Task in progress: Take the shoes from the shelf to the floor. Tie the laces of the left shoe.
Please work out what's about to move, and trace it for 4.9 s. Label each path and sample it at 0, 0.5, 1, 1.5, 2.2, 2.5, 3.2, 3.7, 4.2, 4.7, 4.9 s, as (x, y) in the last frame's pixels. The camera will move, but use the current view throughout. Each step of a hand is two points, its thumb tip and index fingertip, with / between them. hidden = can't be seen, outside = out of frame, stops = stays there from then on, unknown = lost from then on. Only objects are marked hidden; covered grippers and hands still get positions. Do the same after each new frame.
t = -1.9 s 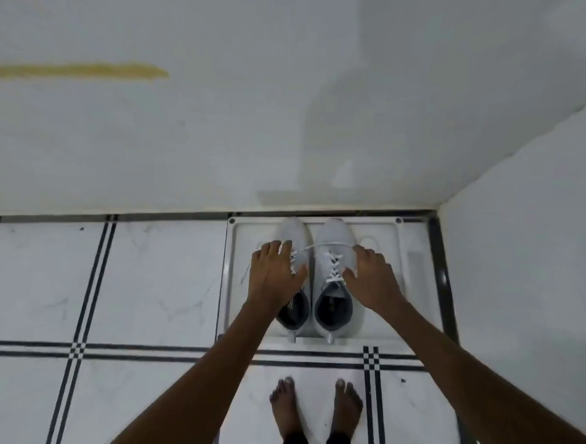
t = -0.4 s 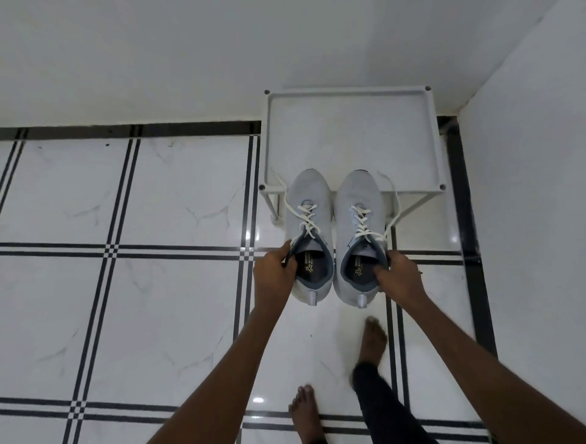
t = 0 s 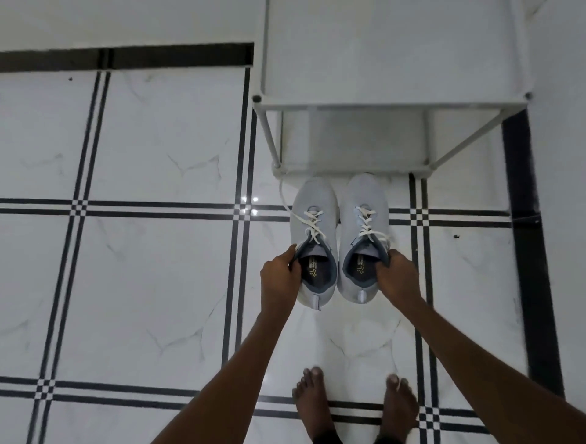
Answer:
grey sneaker with white laces: (314, 241) (303, 246) (285, 241) (287, 249) (284, 251) (286, 253) (287, 252) (282, 253) (281, 259) stops
grey sneaker with white laces: (363, 238) (352, 242) stops
left hand: (292, 258)/(299, 243) (287, 263)/(288, 252) (279, 256)/(278, 255) (287, 258)/(276, 256) (275, 257)/(276, 258) (279, 257)/(277, 258) (267, 256)/(268, 257) (257, 252)/(254, 272) (267, 232)/(272, 230) (278, 232)/(277, 244) (268, 237)/(273, 241)
right hand: (381, 264)/(383, 265) (362, 266)/(367, 260) (285, 239)/(287, 239) (281, 237)/(285, 238) (288, 217)/(281, 216) (309, 211)/(306, 204) (307, 251)/(303, 256) (305, 244)/(311, 256) (292, 223)/(288, 226) (277, 228)/(277, 233) (285, 235)/(277, 237)

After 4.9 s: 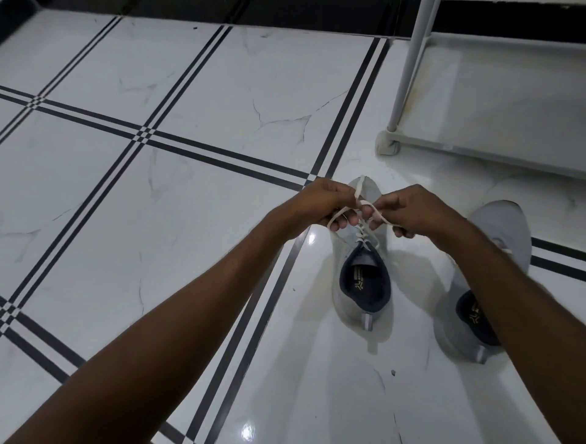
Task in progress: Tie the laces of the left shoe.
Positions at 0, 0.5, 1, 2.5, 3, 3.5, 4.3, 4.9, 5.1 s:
grey sneaker with white laces: (363, 249) (362, 249) (361, 249) (368, 253) (371, 253) (371, 256) stops
left hand: (356, 201)/(361, 213) (361, 206)/(364, 204) (326, 227)/(329, 227) (317, 263)/(318, 263) (344, 232)/(351, 234) (359, 235)/(371, 224) (374, 231)/(381, 235) (377, 238)/(372, 236) (370, 235)/(373, 236)
right hand: (381, 215)/(366, 214) (363, 215)/(349, 218) (461, 203)/(444, 217) (413, 266)/(403, 263) (394, 249)/(388, 249) (382, 232)/(373, 224) (377, 241)/(382, 229) (383, 242)/(369, 236) (381, 243)/(375, 242)

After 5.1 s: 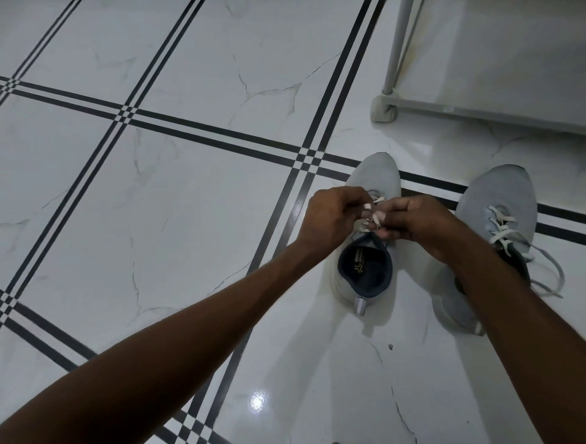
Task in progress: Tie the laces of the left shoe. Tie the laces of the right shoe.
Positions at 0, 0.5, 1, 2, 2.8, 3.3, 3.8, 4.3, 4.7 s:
grey sneaker with white laces: (493, 244) (493, 244) (493, 244) (493, 244) (493, 244) (501, 251) (505, 253) (527, 245) (520, 241)
left hand: (364, 208)/(367, 209) (332, 243)/(334, 243) (341, 239)/(341, 232) (331, 234)/(341, 242) (317, 212)/(331, 207) (495, 229)/(510, 219) (521, 227)/(507, 225) (500, 201)/(515, 214) (496, 190)/(513, 200)
right hand: (377, 217)/(370, 216) (417, 229)/(410, 229) (376, 219)/(369, 210) (390, 231)/(388, 229) (414, 210)/(406, 188) (537, 252)/(531, 241) (533, 268)/(534, 268) (553, 242)/(564, 260) (544, 248)/(545, 250)

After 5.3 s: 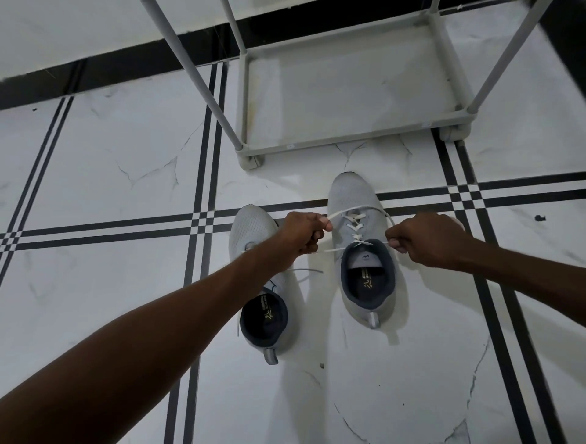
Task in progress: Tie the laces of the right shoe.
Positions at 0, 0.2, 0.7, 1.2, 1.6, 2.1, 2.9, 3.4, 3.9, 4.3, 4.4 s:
left hand: (319, 227)/(329, 232) (318, 222)/(327, 229) (335, 229)/(311, 234) (363, 209)/(369, 209) (364, 192)/(363, 210) (351, 200)/(355, 196) (351, 249)/(345, 239) (338, 242)/(339, 239) (318, 259)/(327, 258) (310, 264)/(309, 265) (300, 262)/(304, 262)
right hand: (398, 239)/(408, 248) (396, 236)/(405, 247) (395, 234)/(391, 251) (382, 176)/(376, 178) (372, 201)/(369, 206) (359, 217)/(347, 216) (378, 235)/(366, 230) (373, 233)/(375, 235) (398, 247)/(388, 248) (397, 245)/(395, 252) (399, 247)/(395, 253)

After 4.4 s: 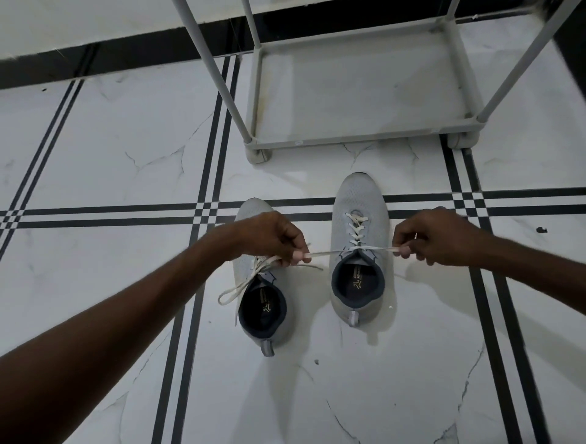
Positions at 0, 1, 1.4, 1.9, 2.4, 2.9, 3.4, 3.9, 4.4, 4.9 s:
left hand: (303, 257)/(307, 257) (349, 232)/(351, 222) (357, 228)/(362, 235) (355, 233)/(352, 236) (351, 227)/(355, 228) (328, 260)/(327, 272) (335, 259)/(332, 253) (335, 266)/(329, 266) (323, 264)/(325, 267) (316, 270)/(320, 274)
right hand: (401, 248)/(397, 253) (368, 227)/(352, 217) (361, 227)/(353, 216) (362, 231)/(361, 223) (364, 239)/(358, 233) (394, 238)/(389, 241) (380, 244)/(373, 235) (381, 240)/(373, 239) (384, 244)/(381, 250) (383, 247)/(380, 248)

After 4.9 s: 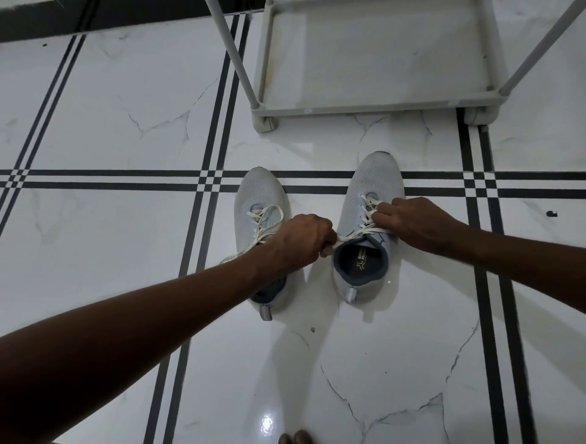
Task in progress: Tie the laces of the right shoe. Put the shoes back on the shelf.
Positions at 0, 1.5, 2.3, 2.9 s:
grey sneaker with white laces: (263, 240) (189, 105) hidden outside
grey sneaker with white laces: (367, 226) (329, 99) hidden outside
left hand: (318, 241)/(322, 246) (141, 169)/(164, 130) unknown
right hand: (387, 222)/(384, 224) (373, 144)/(365, 108) unknown

